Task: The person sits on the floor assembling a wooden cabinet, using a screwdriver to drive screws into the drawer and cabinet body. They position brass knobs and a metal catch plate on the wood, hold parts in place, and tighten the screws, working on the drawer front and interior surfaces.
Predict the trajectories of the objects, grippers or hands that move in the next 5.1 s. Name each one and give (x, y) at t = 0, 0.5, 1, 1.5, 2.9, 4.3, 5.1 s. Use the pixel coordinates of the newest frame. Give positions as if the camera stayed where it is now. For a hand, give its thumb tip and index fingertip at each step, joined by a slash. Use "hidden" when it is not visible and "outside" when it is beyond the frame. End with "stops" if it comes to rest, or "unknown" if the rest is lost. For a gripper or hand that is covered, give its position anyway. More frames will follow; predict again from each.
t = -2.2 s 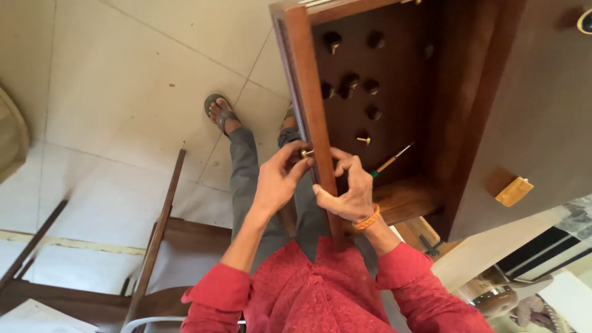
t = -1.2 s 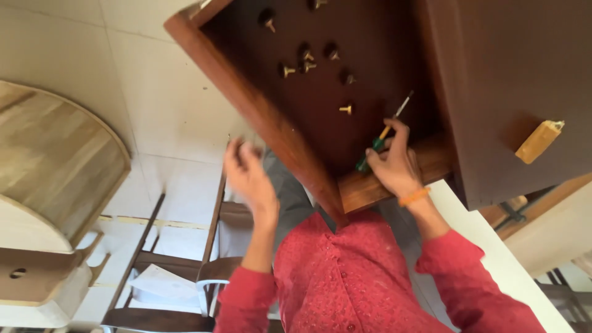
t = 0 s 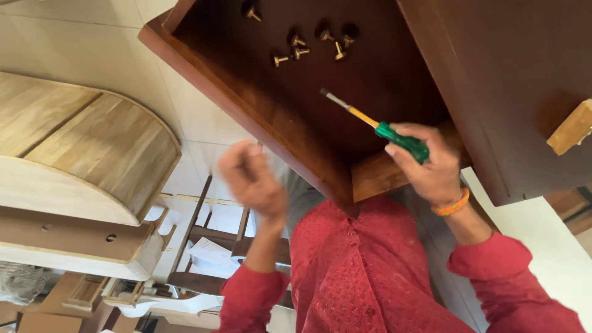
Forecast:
green and yellow screwdriver: (375, 125) (346, 101) (342, 97) (350, 93) (349, 90) (344, 94) (362, 94)
left hand: (253, 151)/(246, 144) (273, 134)/(278, 133) (275, 133)/(285, 136) (279, 134)/(288, 135) (277, 145)/(280, 138) (279, 126)/(290, 114) (288, 126)/(290, 110)
right hand: (392, 148)/(401, 129) (382, 88)/(392, 74) (380, 86)/(386, 57) (383, 77)/(391, 55) (373, 81)/(385, 64) (353, 104)/(373, 80) (362, 97)/(382, 81)

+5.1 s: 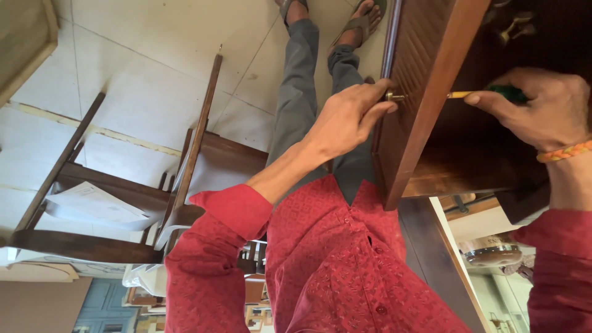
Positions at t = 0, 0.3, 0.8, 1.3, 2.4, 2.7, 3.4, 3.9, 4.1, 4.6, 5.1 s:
green and yellow screwdriver: (474, 94) (465, 95) (455, 98) (454, 99) (459, 100) (453, 99) (447, 102) (449, 102) (456, 99) (454, 100) (448, 107)
brass knob: (392, 96) (379, 104) hidden hidden hidden hidden hidden hidden hidden hidden hidden
left hand: (388, 106)/(390, 85) (372, 106)/(379, 98) (328, 116)/(346, 110) (337, 116)/(352, 104) (330, 123)/(336, 114) (352, 127)/(349, 114) (353, 116)/(353, 110) (357, 122)/(361, 103) (338, 126)/(334, 127) (355, 125)/(357, 115) (357, 123)/(359, 113)
right hand: (469, 97)/(495, 86) (461, 105)/(487, 88) (444, 106)/(472, 91) (454, 110)/(476, 102) (452, 109)/(479, 96) (440, 107)/(480, 105) (436, 114)/(471, 106) (451, 112)/(474, 103) (450, 107)/(476, 95) (445, 109)/(479, 101) (442, 113)/(467, 109)

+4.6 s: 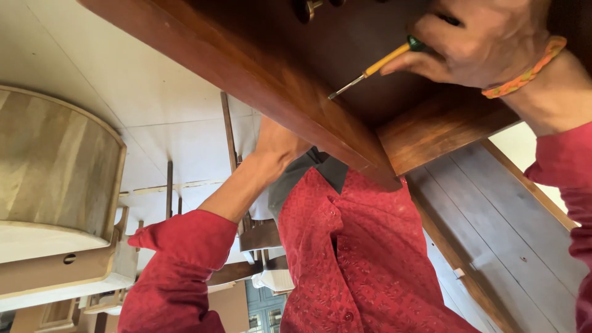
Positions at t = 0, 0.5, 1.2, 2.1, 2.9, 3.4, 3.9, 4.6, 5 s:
green and yellow screwdriver: (398, 52) (404, 57) (405, 60) (401, 55) (401, 58) (400, 52) (472, 85) (461, 104) (433, 88)
brass knob: hidden hidden hidden hidden hidden hidden (303, 98) (285, 105) (287, 101)
left hand: (320, 122)/(318, 110) (322, 118)/(318, 108) (324, 116)/(322, 105) (321, 120)/(319, 111) (324, 119)/(322, 109) (326, 115)/(322, 112) (301, 120)/(299, 88) (287, 122)/(281, 89) (268, 105)/(304, 110)
right hand: (391, 68)/(434, 34) (395, 71)/(435, 44) (403, 74)/(439, 41) (397, 73)/(441, 41) (394, 75)/(438, 49) (391, 67)/(425, 37) (467, 97)/(467, 113) (459, 116)/(452, 123) (426, 120)/(436, 97)

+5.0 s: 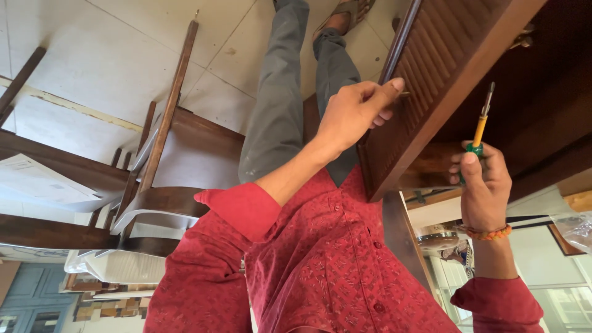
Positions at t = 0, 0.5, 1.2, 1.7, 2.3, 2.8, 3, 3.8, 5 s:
green and yellow screwdriver: (478, 139) (463, 123) (458, 103) (455, 107) (460, 107) (468, 102) (471, 97) (453, 81) (480, 92)
left hand: (399, 86)/(392, 107) (376, 96)/(378, 90) (357, 96)/(355, 91) (359, 94)/(358, 87) (356, 95)/(357, 92) (351, 92)/(353, 104) (359, 93)/(364, 94) (352, 83)/(338, 95) (300, 98)/(291, 103)
right hand: (470, 156)/(468, 146) (465, 137)/(473, 118) (467, 114)/(473, 96) (465, 118)/(471, 99) (471, 117)/(476, 99) (480, 109)/(487, 93) (478, 96)/(489, 87) (445, 88)/(477, 72) (464, 105)/(506, 100)

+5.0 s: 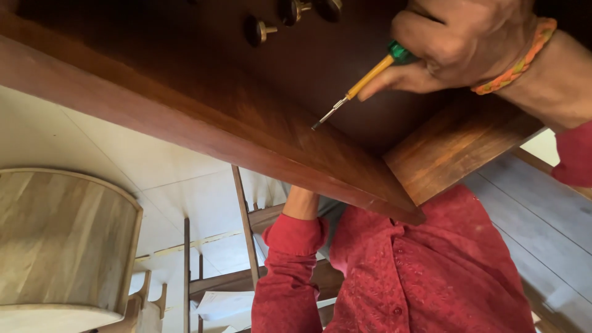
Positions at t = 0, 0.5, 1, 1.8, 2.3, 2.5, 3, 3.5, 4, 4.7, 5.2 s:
green and yellow screwdriver: (381, 67) (392, 48) (383, 44) (380, 61) (385, 53) (386, 54) (387, 48) (393, 28) (385, 41) (384, 39) (390, 43)
left hand: (286, 146)/(287, 150) (280, 153)/(281, 155) (307, 128)/(308, 130) (306, 117)/(309, 114) (304, 131)/(296, 115) (300, 131)/(294, 115) (294, 128)/(304, 122) (308, 131)/(295, 111) (317, 119)/(309, 113) (313, 115)/(309, 127) (302, 112)/(304, 122)
right hand: (373, 95)/(434, 41) (386, 80)/(444, 22) (375, 84)/(427, 24) (383, 78)/(425, 35) (387, 70)/(419, 31) (387, 70)/(423, 30) (391, 66)/(399, 25) outside outside outside outside

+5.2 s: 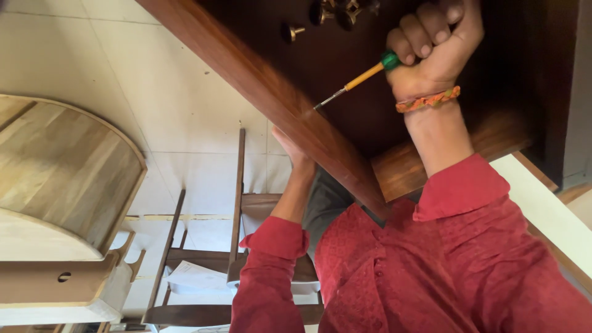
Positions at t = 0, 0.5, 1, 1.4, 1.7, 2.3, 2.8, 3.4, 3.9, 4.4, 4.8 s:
green and yellow screwdriver: (377, 68) (384, 80) (390, 77) (392, 71) (387, 53) (387, 55) (389, 53) (388, 50) (384, 54) (398, 53) (386, 56)
left hand: (302, 114)/(302, 123) (342, 25)/(370, 24) (343, 47)/(354, 50) (344, 48)/(355, 41) (317, 125)/(315, 117) (300, 112)/(307, 104) (305, 112)/(311, 108) (302, 112)/(309, 108) (301, 118)/(303, 110) (306, 113)/(303, 132) (309, 118)/(312, 129)
right hand: outside/(454, 22) (456, 2)/(443, 18) outside/(448, 11) (452, 2)/(427, 20) outside outside/(434, 9) outside/(440, 1) outside/(436, 2) outside/(430, 4) outside outside/(436, 2)

